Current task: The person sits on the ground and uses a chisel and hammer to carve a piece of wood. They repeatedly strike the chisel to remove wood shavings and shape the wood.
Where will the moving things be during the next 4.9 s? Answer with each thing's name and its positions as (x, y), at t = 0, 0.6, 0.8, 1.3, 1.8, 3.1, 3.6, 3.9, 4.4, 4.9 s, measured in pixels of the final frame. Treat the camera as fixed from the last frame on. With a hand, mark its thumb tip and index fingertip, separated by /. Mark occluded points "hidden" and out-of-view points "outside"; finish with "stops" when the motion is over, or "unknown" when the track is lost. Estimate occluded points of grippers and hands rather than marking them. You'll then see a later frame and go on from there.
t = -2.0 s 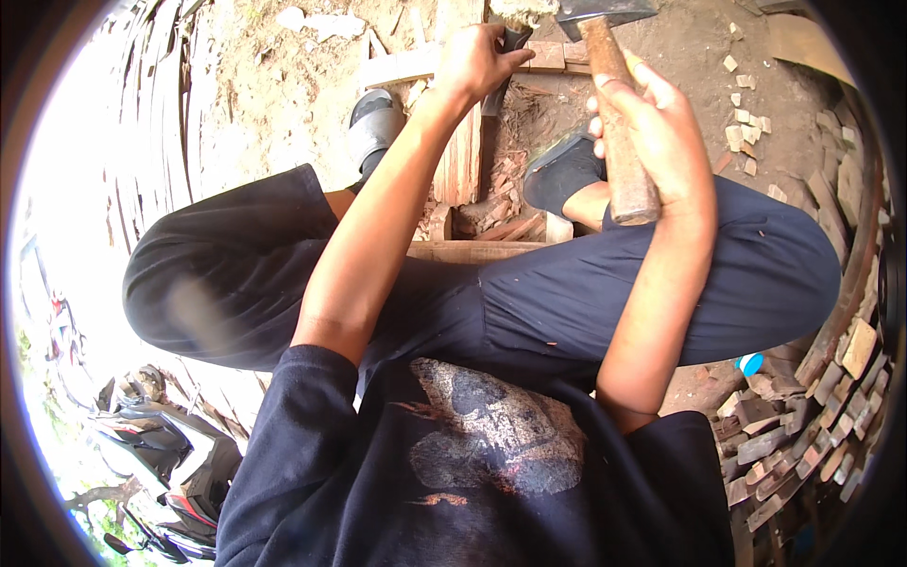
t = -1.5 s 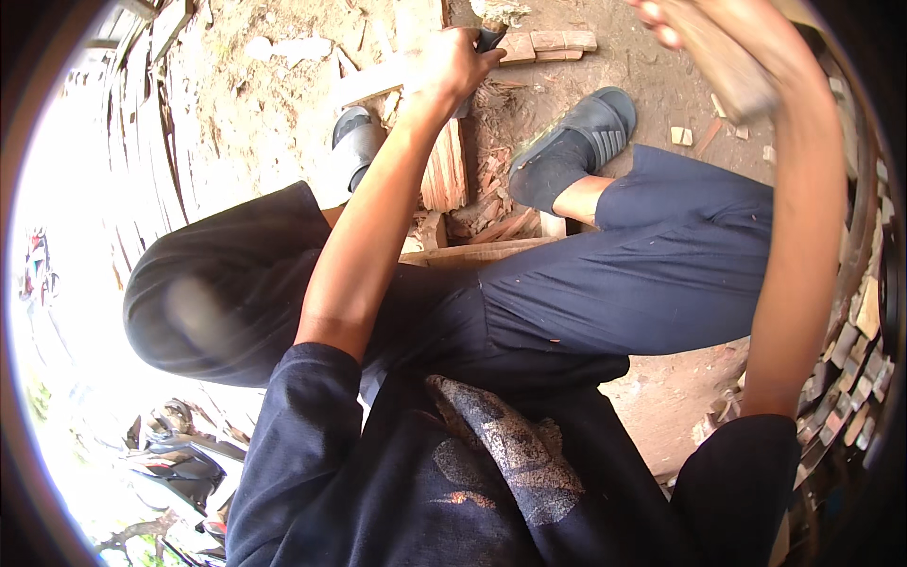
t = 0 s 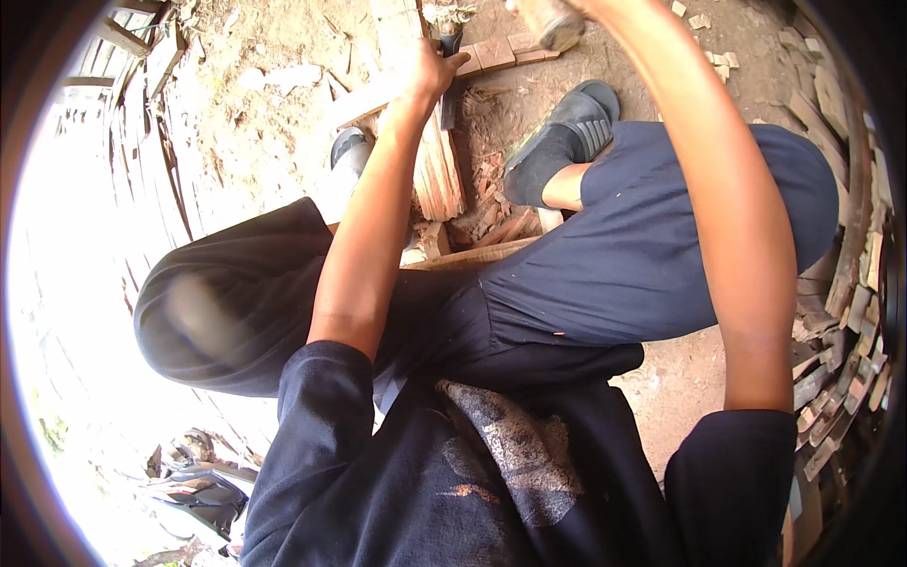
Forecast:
hammer with wooden handle: (546, 17) (511, 18) (502, 17) (520, 25) (514, 24) (530, 7) (519, 27) (510, 13) (510, 49) (502, 74)
dark chisel with frayed wooden end: (449, 64) (441, 62) (443, 67) (444, 73) (452, 73) (448, 77) (449, 79) (440, 85) stops
left hand: (467, 57)/(444, 52) (455, 60)/(439, 60) (457, 65)/(438, 66) (455, 73)/(436, 73) (468, 73)/(447, 71) (459, 75)/(437, 72) (465, 78)/(443, 78) (461, 77)/(441, 78) (453, 79)/(436, 87) (452, 78)/(429, 88)
right hand: outside outside/(464, 7) (458, 3)/(464, 6) (477, 10)/(482, 27) (481, 21)/(489, 35) outside (486, 22)/(496, 40) outside (488, 50)/(497, 56) (521, 112)/(522, 108)

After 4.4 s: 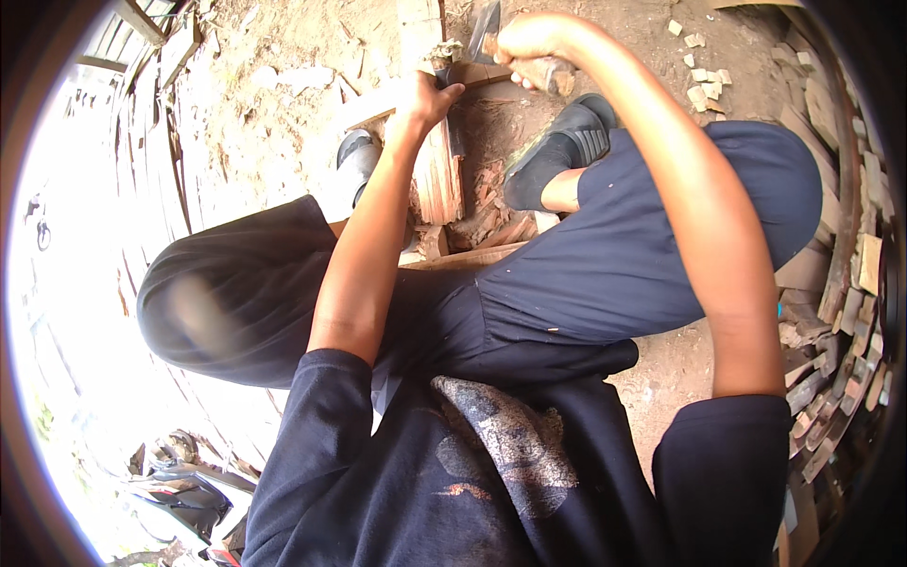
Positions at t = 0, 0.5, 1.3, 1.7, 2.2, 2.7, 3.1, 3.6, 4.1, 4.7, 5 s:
hammer with wooden handle: (522, 60) (512, 83) (506, 87) (523, 93) (568, 84) (529, 34) (529, 47) (544, 16) (542, 29) (545, 37) (531, 84)
dark chisel with frayed wooden end: (446, 92) (448, 91) (436, 78) (455, 92) (458, 87) (467, 96) (469, 100) (472, 101) (468, 105) (468, 115) (471, 133)
left hand: (464, 87)/(448, 94) (464, 85)/(441, 94) (461, 69)/(440, 78) (476, 90)/(451, 83) (477, 91)/(451, 89) (478, 93)/(459, 93) (482, 98)/(465, 93) (481, 101)/(463, 98) (480, 106)/(462, 103) (482, 116)/(459, 113) (484, 133)/(464, 127)
right hand: (501, 59)/(508, 65) (527, 120)/(528, 118) (530, 133)/(523, 99) (550, 139)/(531, 89) (543, 70)/(550, 84) (500, 22)/(502, 18) (499, 44)/(500, 44) (508, 9)/(509, 8) (504, 26)/(508, 8) (508, 36)/(511, 19) (502, 78)/(506, 56)

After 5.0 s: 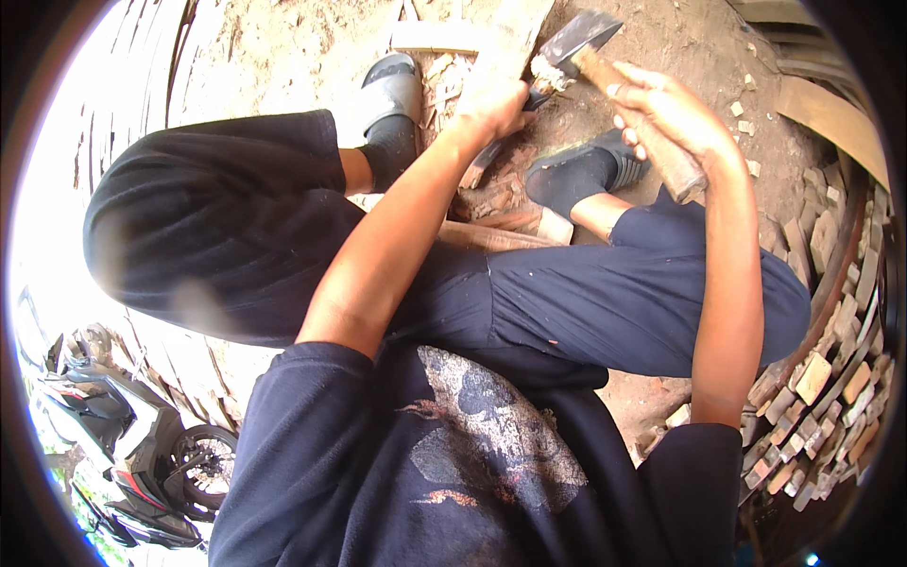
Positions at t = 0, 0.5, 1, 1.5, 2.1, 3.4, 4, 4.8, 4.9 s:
hammer with wooden handle: (626, 106) (680, 103) (662, 103) (643, 109) (627, 113) (695, 144) (629, 128) (642, 111) (617, 113)
dark chisel with frayed wooden end: (519, 111) (535, 91) (529, 87) (524, 86) (522, 97) (522, 95) (518, 101) (516, 96) (508, 96)
left hand: (532, 117)/(514, 101) (551, 100)/(526, 91) (546, 95)/(521, 83) (539, 94)/(515, 80) (534, 99)/(514, 83) (530, 100)/(521, 83) (530, 103)/(517, 83) (523, 97)/(505, 84) (521, 94)/(504, 79)
right hand: (611, 90)/(610, 66) (658, 83)/(666, 57) (650, 82)/(646, 59) (629, 85)/(619, 71) (611, 93)/(602, 89) (674, 88)/(657, 63) (614, 100)/(607, 73) (628, 69)/(617, 49) (605, 82)/(598, 68)

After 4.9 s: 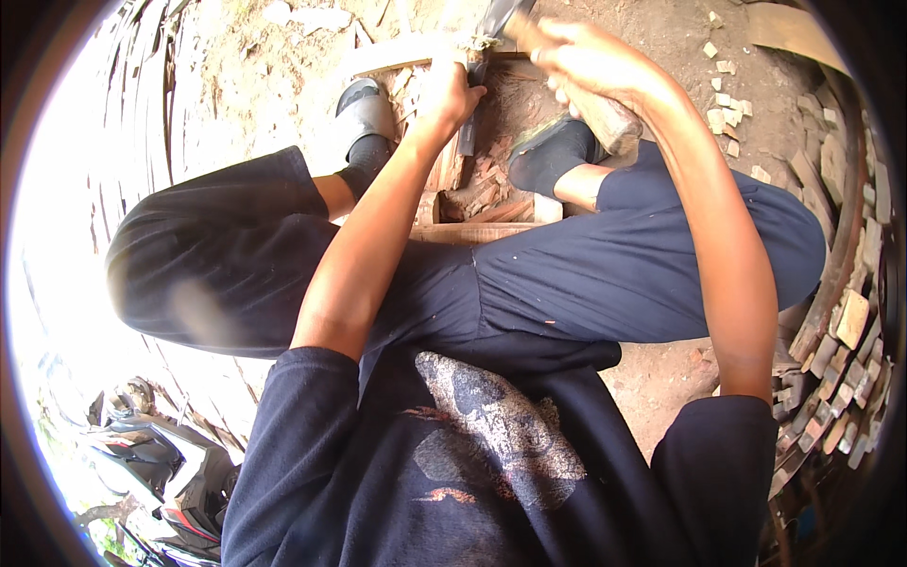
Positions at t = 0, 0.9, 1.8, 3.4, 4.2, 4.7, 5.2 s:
hammer with wooden handle: (561, 74) (616, 77) (586, 83) (588, 107) (597, 99) stops
dark chisel with frayed wooden end: (472, 91) (484, 99) (480, 126) outside (198, 32) (236, 41) (249, 37)
left hand: (483, 85)/(464, 76) (492, 103)/(476, 90) (485, 127)/(470, 117) outside outside/(234, 4) (260, 51)/(239, 54) (283, 45)/(264, 46)
right hand: (536, 47)/(532, 37) (555, 18)/(540, 22) (568, 74)/(570, 78) (595, 118)/(593, 120) (598, 105)/(598, 107) (598, 106)/(601, 102) (597, 107)/(600, 97)

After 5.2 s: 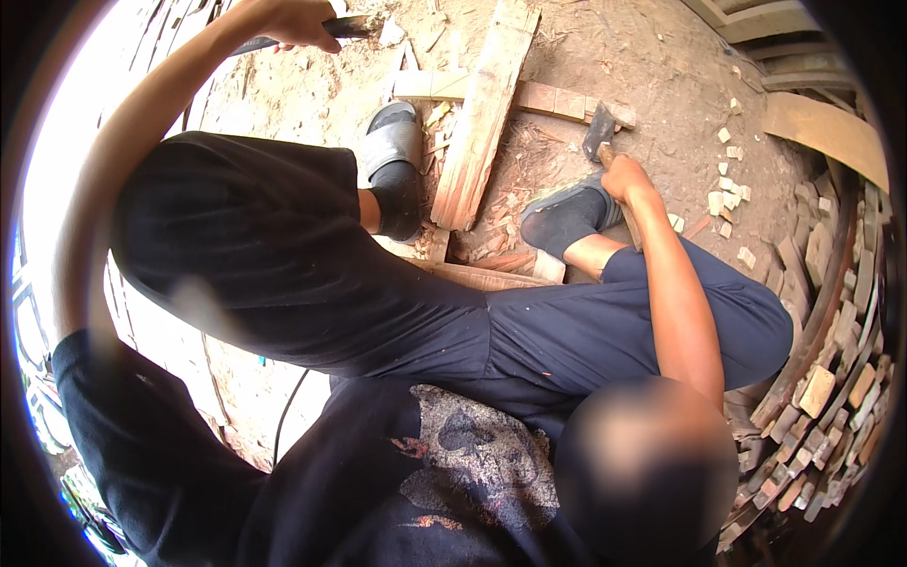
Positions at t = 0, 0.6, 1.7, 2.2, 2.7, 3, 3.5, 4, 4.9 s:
dark chisel with frayed wooden end: (312, 31) (311, 34) (315, 51) stops
right hand: (612, 177)/(616, 167) (605, 144)/(604, 145) (519, 85)/(513, 88) (512, 87)/(513, 96) (519, 85)/(512, 95) (517, 88)/(512, 95) (516, 85)/(512, 96) (513, 84)/(520, 103) (516, 86)/(514, 90)

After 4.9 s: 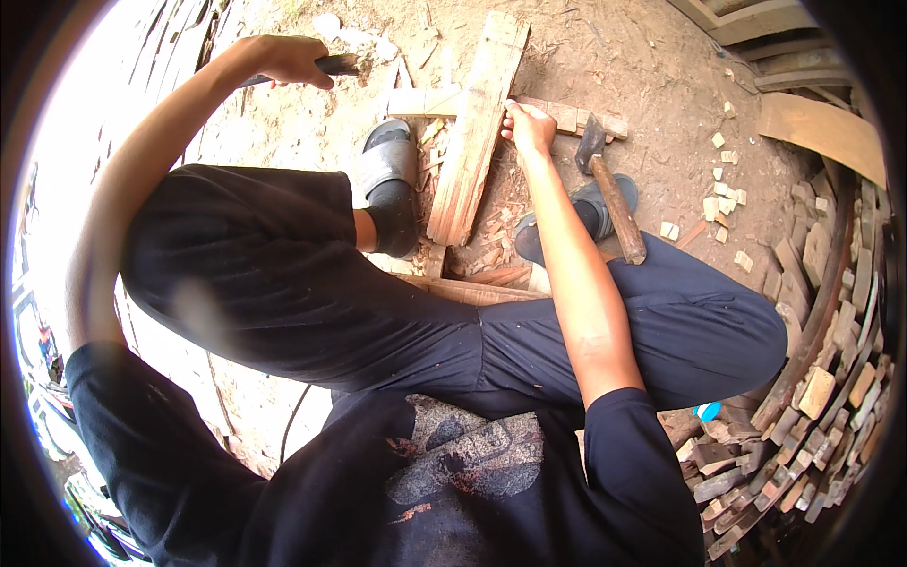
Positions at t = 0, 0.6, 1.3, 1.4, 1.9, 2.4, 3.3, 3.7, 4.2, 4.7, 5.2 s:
dark chisel with frayed wooden end: (305, 68) (306, 67) (304, 66) (303, 66) (318, 64) (293, 62) (250, 76) hidden hidden hidden hidden
right hand: (508, 101)/(506, 105) (523, 109)/(517, 116) (499, 142)/(497, 146) (498, 143)/(496, 148) (492, 189)/(488, 201) (466, 224)/(484, 217) (468, 219)/(483, 224) (469, 223)/(481, 223) (467, 217)/(480, 218) (467, 235)/(480, 234) (466, 209)/(482, 207)

